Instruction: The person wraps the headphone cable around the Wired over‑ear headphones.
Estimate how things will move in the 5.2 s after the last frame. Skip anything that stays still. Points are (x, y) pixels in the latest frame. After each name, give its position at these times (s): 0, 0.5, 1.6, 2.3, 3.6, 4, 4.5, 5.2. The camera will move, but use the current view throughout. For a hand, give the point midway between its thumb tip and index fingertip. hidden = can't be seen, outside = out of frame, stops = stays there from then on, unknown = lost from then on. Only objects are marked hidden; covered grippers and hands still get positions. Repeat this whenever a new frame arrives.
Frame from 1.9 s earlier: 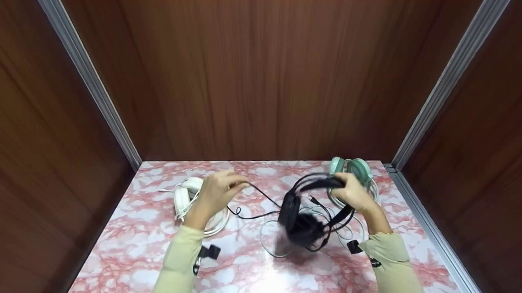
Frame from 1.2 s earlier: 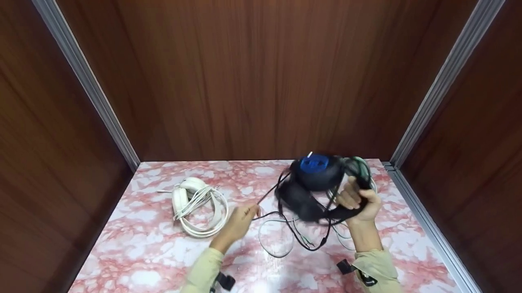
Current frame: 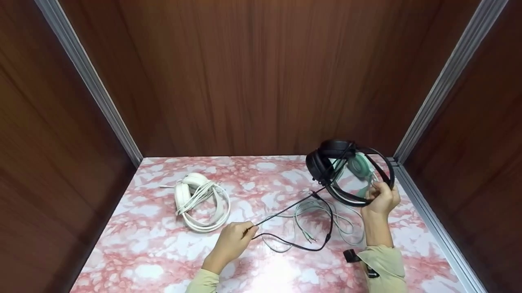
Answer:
black over-ear headphones: (347, 169) (344, 174) (312, 204) (304, 221) (349, 157) (356, 160) (348, 166) (315, 199)
left hand: (257, 229) (258, 226) (252, 182) (274, 203) (252, 230) (255, 225) (250, 234) (255, 209)
right hand: (381, 183) (377, 182) (342, 188) (344, 197) (383, 175) (391, 180) (381, 180) (344, 185)

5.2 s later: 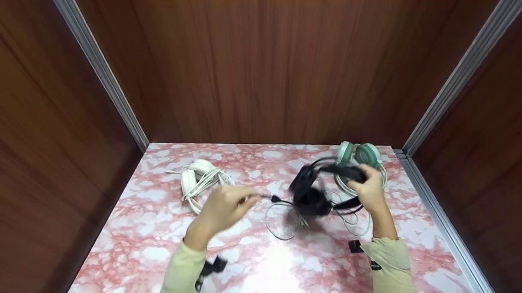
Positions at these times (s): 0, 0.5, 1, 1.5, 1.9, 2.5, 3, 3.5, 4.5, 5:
black over-ear headphones: (323, 189) (302, 240) (295, 194) (297, 195) (291, 199) (291, 201) (285, 203) (273, 188) (256, 167) (257, 168)
left hand: (263, 197) (267, 183) unknown
right hand: (352, 176) (335, 202) (349, 197) (343, 208) (335, 214) (327, 223) (312, 230) (289, 219) (276, 254) (275, 256)

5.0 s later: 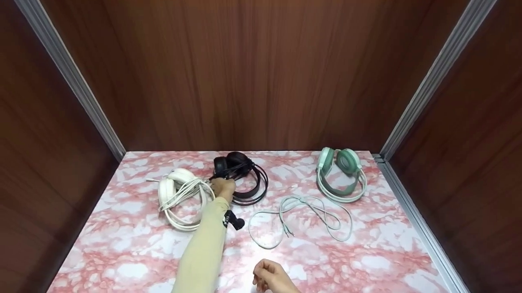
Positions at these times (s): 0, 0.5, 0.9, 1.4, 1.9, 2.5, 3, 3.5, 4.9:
mint green over-ear headphones: (341, 173) (341, 173) (341, 173) (341, 173) (341, 172) (342, 169) (333, 178) (321, 198) (299, 197)
left hand: (228, 178) (236, 204) (243, 259) (249, 256) (259, 232) (263, 233) (261, 241) (252, 245) (280, 226)
right hand: (258, 267) (259, 265) (267, 262) (301, 226) (335, 184) (339, 178) (353, 173) (353, 197) (333, 221)

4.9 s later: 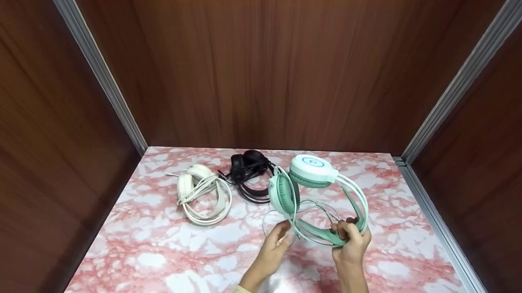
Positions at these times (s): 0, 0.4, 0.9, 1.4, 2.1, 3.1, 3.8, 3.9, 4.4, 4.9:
mint green over-ear headphones: (316, 198) (316, 197) (319, 202) (316, 234) (305, 230) (332, 177) (329, 215) (325, 229) (305, 209) (326, 172)
left hand: (295, 226) (300, 233) (290, 240) (275, 214) (272, 194) (280, 245) (265, 207) (261, 198) (271, 186) (284, 228)
right hand: (351, 223) (349, 223) (361, 224) (365, 221) (327, 209) (386, 190) (384, 198) (377, 200) (333, 194) (369, 181)

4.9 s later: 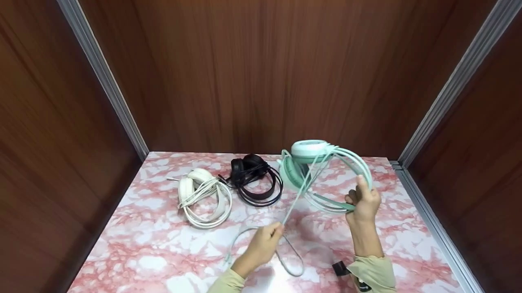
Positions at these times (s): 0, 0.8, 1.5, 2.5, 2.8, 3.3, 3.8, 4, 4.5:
mint green over-ear headphones: (323, 173) (343, 168) (320, 243) (310, 184) (321, 175) (339, 166) (355, 163) (350, 168) (329, 237)
left hand: (283, 229) (275, 229) (264, 191) (289, 231) (284, 234) (273, 223) (273, 224) (274, 222) (265, 199)
right hand: (365, 182) (392, 186) (358, 209) (349, 186) (371, 188) (389, 183) (405, 184) (401, 185) (377, 206)

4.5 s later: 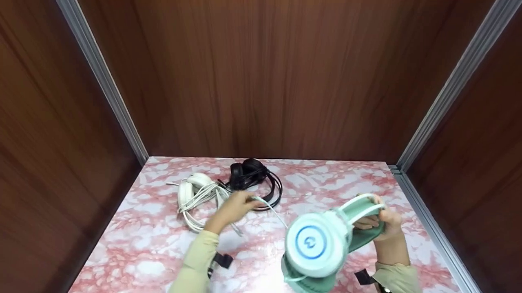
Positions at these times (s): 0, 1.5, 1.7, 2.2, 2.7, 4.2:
mint green over-ear headphones: (328, 241) (305, 196) (301, 199) (294, 209) (296, 208) (311, 198)
left hand: (264, 203) (288, 230) (287, 231) (277, 221) (275, 214) (297, 191)
right hand: (375, 209) (353, 204) (352, 207) (341, 220) (325, 225) (322, 239)

